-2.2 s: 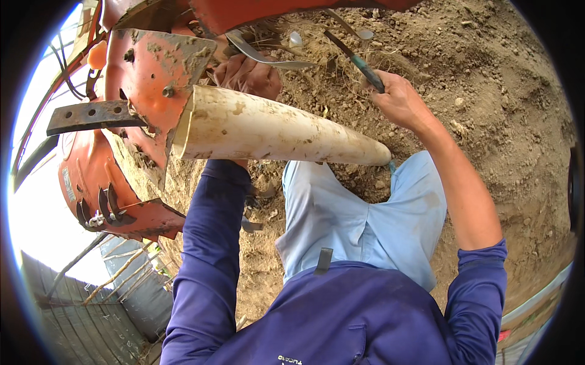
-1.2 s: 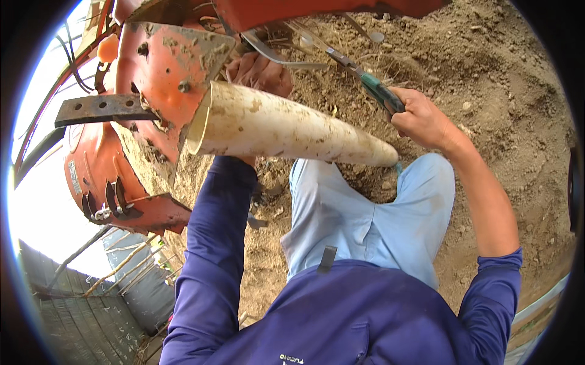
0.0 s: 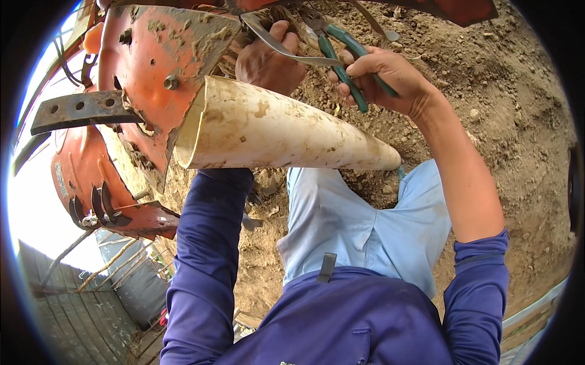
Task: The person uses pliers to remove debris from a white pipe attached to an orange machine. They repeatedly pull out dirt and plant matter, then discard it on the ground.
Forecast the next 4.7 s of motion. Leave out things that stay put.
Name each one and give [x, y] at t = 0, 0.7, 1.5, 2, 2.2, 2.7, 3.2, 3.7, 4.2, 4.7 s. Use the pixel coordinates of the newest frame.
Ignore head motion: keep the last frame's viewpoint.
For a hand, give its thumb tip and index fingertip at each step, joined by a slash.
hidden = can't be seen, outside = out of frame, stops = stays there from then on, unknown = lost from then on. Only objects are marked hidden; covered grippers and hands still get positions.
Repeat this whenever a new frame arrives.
green-handled pliers: [337, 47] [339, 58] [360, 49] [340, 46] [340, 44] [348, 57] [338, 47] [390, 110] [365, 78] [339, 53]
tiller rotor with curved blades: [272, 22] [273, 29] [276, 28] [279, 32] [276, 30] [294, 25] [270, 25] [266, 26] stops
left hand: [298, 49]/[293, 42] [300, 39]/[298, 24] [297, 45]/[290, 43] [298, 52]/[292, 47] [297, 50]/[293, 43] [297, 51]/[301, 45] [291, 48]/[295, 41] [291, 45]/[300, 23] [295, 47]/[295, 23] [300, 52]/[284, 18]
right hand: [349, 70]/[340, 66] [357, 102]/[363, 93] [372, 89]/[360, 78] [347, 57]/[334, 58] [345, 60]/[346, 64] [357, 90]/[366, 93] [359, 85]/[357, 86] [413, 150]/[412, 143] [378, 123]/[365, 109] [341, 76]/[333, 72]

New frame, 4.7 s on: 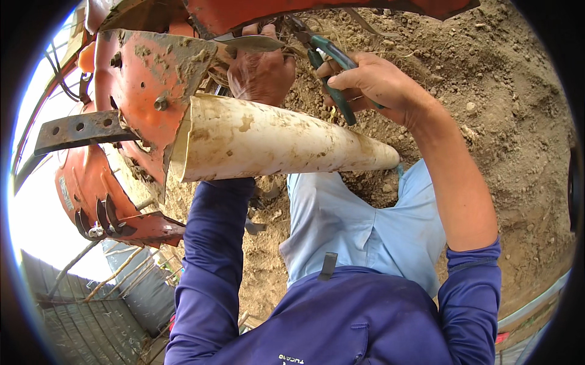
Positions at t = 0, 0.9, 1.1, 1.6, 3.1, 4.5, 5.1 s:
green-handled pliers: [327, 57] [321, 49] [319, 52] [325, 58] [337, 55] [322, 48] [349, 60]
left hand: [290, 57]/[272, 25] [290, 59]/[271, 27] [290, 61]/[273, 30] [291, 54]/[277, 35] [288, 52]/[285, 27] [286, 53]/[287, 31] [288, 56]/[294, 35]
right hand: [330, 80]/[323, 75] [323, 75]/[324, 74] [329, 88]/[341, 90] [348, 98]/[345, 98] [355, 95]/[357, 93] [354, 75]/[344, 65] [365, 97]/[358, 88]

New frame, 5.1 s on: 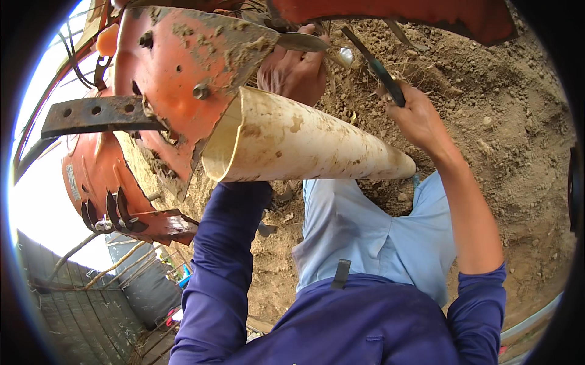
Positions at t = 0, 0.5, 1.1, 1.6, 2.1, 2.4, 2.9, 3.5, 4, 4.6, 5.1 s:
green-handled pliers: [377, 68] [376, 72] [349, 36] [390, 75] [343, 45] [354, 62] [355, 66] [353, 63] [359, 60] [396, 82] [366, 73]
tiller rotor with curved blades: [292, 38] [287, 45] [295, 48] stops
left hand: [317, 58]/[325, 38] [289, 121]/[281, 106] [307, 188]/[305, 172] [320, 195]/[321, 182] [327, 200]/[329, 187] [328, 209]/[332, 196] [247, 230]/[238, 243] [340, 137]/[345, 134] [343, 135]/[345, 132] [283, 143]/[291, 134] [284, 121]/[286, 111]
right hand: [391, 106]/[384, 96] [382, 124]/[371, 106] [338, 73]/[339, 59] [407, 121]/[399, 111] [360, 81]/[368, 62] [368, 103]/[383, 87] [377, 109]/[379, 105] [371, 108]/[374, 108] [391, 99]/[396, 78] [411, 125]/[412, 117] [370, 111]/[375, 99]

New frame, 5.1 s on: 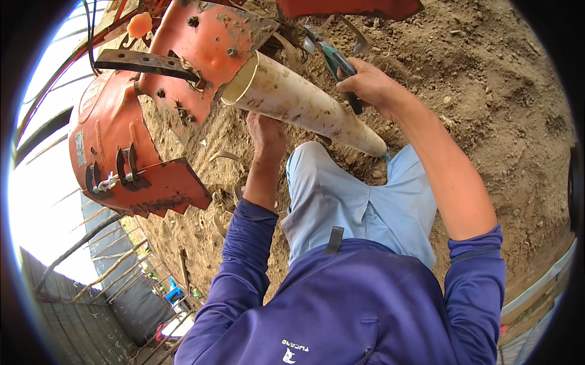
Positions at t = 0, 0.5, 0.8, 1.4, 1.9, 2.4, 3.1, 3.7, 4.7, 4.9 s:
green-handled pliers: [334, 60] [324, 61] [339, 49] [340, 54] [337, 64] [358, 57] [334, 38] [340, 47] [343, 57] [342, 53]
left hand: [271, 104]/[272, 97] [217, 141]/[205, 122] [244, 35]/[229, 29] [233, 26]/[234, 24] [231, 28]/[236, 25] [249, 25]/[243, 26] [273, 27]/[256, 25] [275, 30]/[257, 30] [268, 30]/[252, 31] [267, 33]/[250, 32]
right hand: [338, 88]/[342, 79] [342, 92]/[342, 90] [365, 68]/[363, 62] [363, 74]/[356, 74] [336, 90]/[342, 86] [383, 79]/[383, 71] [354, 50]/[355, 41] [367, 65]/[362, 55] [343, 67]/[348, 75] [346, 65]/[350, 75]

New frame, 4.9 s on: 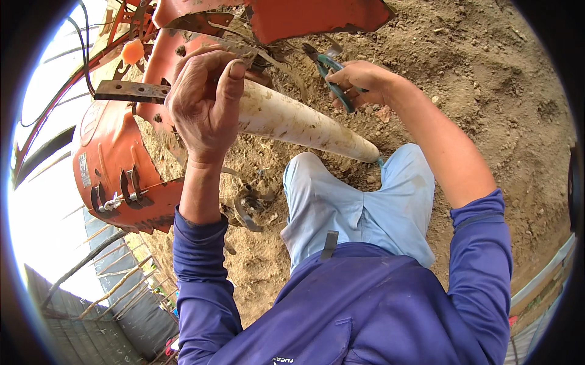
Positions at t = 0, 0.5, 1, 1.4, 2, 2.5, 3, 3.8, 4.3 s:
green-handled pliers: [326, 66] [337, 48] [326, 47] [324, 54] [335, 58] [322, 61] [333, 82] [344, 51] [340, 48]
left hand: [247, 61]/[233, 59] [244, 61]/[231, 60] [247, 60]/[231, 59] [251, 62]/[234, 59] [248, 60]/[232, 59] [243, 59]/[230, 56] [238, 58]/[229, 55] [233, 54]/[228, 55] [230, 55]/[229, 59]
right hand: [330, 77]/[335, 86] [369, 64]/[356, 52] [349, 60]/[350, 53] [353, 63]/[349, 55] [364, 68]/[359, 71] [343, 85]/[339, 79] [347, 115]/[342, 109] [350, 85]/[341, 78] [345, 78]/[336, 74]

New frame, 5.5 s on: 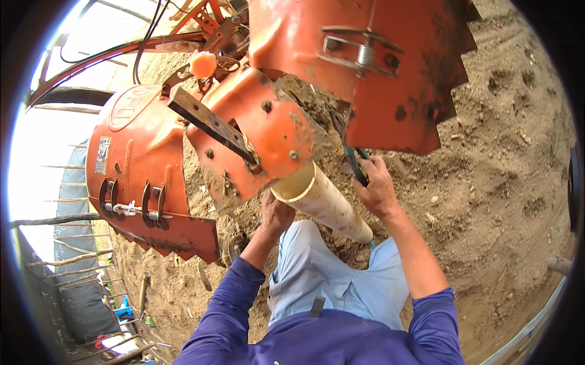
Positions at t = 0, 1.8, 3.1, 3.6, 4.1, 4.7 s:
green-handled pliers: [352, 155] [341, 127] [367, 199] [420, 213] [404, 209] [413, 202]
tiller rotor with curved blades: [311, 108] [312, 106] [305, 105] [316, 128] stops
left hand: [289, 198]/[293, 186] [320, 157]/[316, 140] [327, 137]/[320, 112] [326, 135]/[323, 114] [325, 134]/[317, 120] [333, 134]/[315, 114]
right hand: [358, 180]/[360, 160] [342, 164]/[344, 145] [374, 224]/[375, 216] [411, 238]/[410, 237] [407, 234]/[406, 230] [336, 133]/[336, 123]

